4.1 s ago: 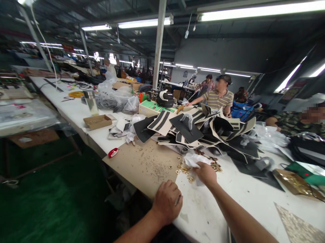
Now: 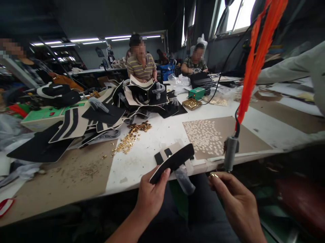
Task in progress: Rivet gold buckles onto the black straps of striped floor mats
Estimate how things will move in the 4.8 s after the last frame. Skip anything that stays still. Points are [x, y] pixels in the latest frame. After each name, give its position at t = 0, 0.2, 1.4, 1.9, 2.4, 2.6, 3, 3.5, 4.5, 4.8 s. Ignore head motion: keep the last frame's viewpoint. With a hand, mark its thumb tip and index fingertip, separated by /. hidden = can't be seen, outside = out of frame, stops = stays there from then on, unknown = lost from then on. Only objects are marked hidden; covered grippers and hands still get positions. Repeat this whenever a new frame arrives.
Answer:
black and beige striped mat: [173, 164] [166, 155] [183, 151] [163, 194] [182, 233] outside [175, 217] [157, 206] [144, 209] [146, 201]
gold buckle: [213, 175] [190, 168] [187, 160] [170, 174] [179, 222] [179, 239] hidden hidden hidden hidden
left hand: [170, 172]/[173, 171] [162, 162]/[165, 163] unknown
right hand: [211, 179]/[210, 179] [194, 173]/[193, 173] [189, 161]/[189, 162] [182, 213]/[176, 177] outside/[178, 225] outside/[178, 239] [177, 206]/[169, 202] [157, 177]/[160, 184] [150, 170]/[151, 167] [150, 169]/[150, 166]

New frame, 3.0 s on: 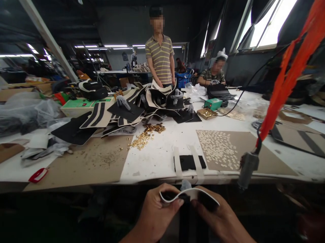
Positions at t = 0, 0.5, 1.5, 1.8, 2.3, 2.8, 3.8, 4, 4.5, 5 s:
black and beige striped mat: [189, 215] [168, 202] [154, 202] [156, 196] stops
left hand: [183, 201]/[182, 200] [165, 176]/[164, 171] [155, 168]/[151, 150] [158, 169]/[161, 164] [158, 166]/[160, 163] [158, 168]/[160, 163] [159, 168]/[161, 164] [159, 168]/[161, 164] [159, 172]/[160, 166] [160, 173]/[160, 165]
right hand: [193, 204]/[185, 200] [170, 175]/[173, 182] [163, 168]/[163, 166] [162, 168]/[162, 164] [207, 160]/[207, 159] [210, 164]/[210, 167] [213, 174]/[212, 176] [212, 174]/[211, 175] [181, 168]/[182, 170] [159, 166]/[160, 171]

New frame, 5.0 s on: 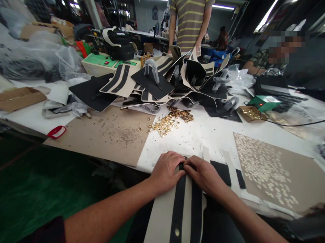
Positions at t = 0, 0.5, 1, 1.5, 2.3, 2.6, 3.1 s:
gray electric screwdriver with orange strap: [310, 228] [310, 228] [310, 228] outside [268, 160] [223, 148] [222, 147]
left hand: [185, 173]/[187, 164] [186, 173]/[187, 163] [185, 172]/[188, 163] [187, 166]/[189, 160] [186, 172]/[190, 165] stops
right hand: [187, 166]/[187, 171] [188, 168]/[188, 171] [188, 166]/[188, 169] [322, 229]/outside [240, 159]/[240, 165] [196, 148]/[199, 158] [196, 146]/[201, 155]

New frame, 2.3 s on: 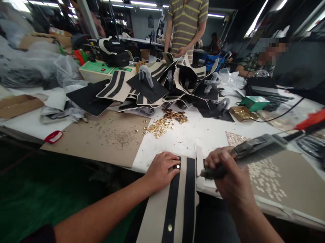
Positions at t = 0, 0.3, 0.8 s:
gray electric screwdriver with orange strap: [246, 154] [210, 146] [209, 144]
right hand: [220, 154]/[223, 159] [185, 146]/[188, 156] [185, 145]/[190, 153]

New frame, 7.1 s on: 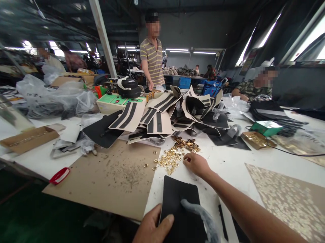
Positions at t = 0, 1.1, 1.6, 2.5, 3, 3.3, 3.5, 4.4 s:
black and beige striped mat: [182, 216] [203, 228] [201, 227] [202, 230] outside outside outside outside
left hand: [176, 214]/[181, 206] [196, 197]/[191, 188] [196, 198]/[192, 190] [194, 200]/[190, 190] outside outside outside/[255, 238] [245, 225]/[239, 227]
right hand: [186, 161]/[185, 161] [248, 223]/[242, 220] [244, 221]/[245, 227] [251, 225]/[242, 210] outside outside outside [260, 229]/[256, 232]

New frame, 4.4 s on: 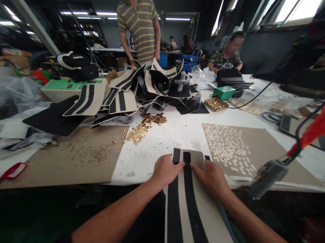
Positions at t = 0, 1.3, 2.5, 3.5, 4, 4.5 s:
black and beige striped mat: [192, 202] [187, 182] [188, 180] [188, 192] stops
left hand: [183, 163]/[180, 166] [181, 161]/[183, 162] [179, 158]/[178, 141] [183, 161]/[185, 158] [184, 163]/[185, 159] [184, 164]/[185, 159]
right hand: [192, 163]/[193, 166] [191, 163]/[194, 170] [190, 160]/[192, 162] [224, 166]/[222, 164] [223, 172]/[222, 174] [208, 163]/[206, 165]

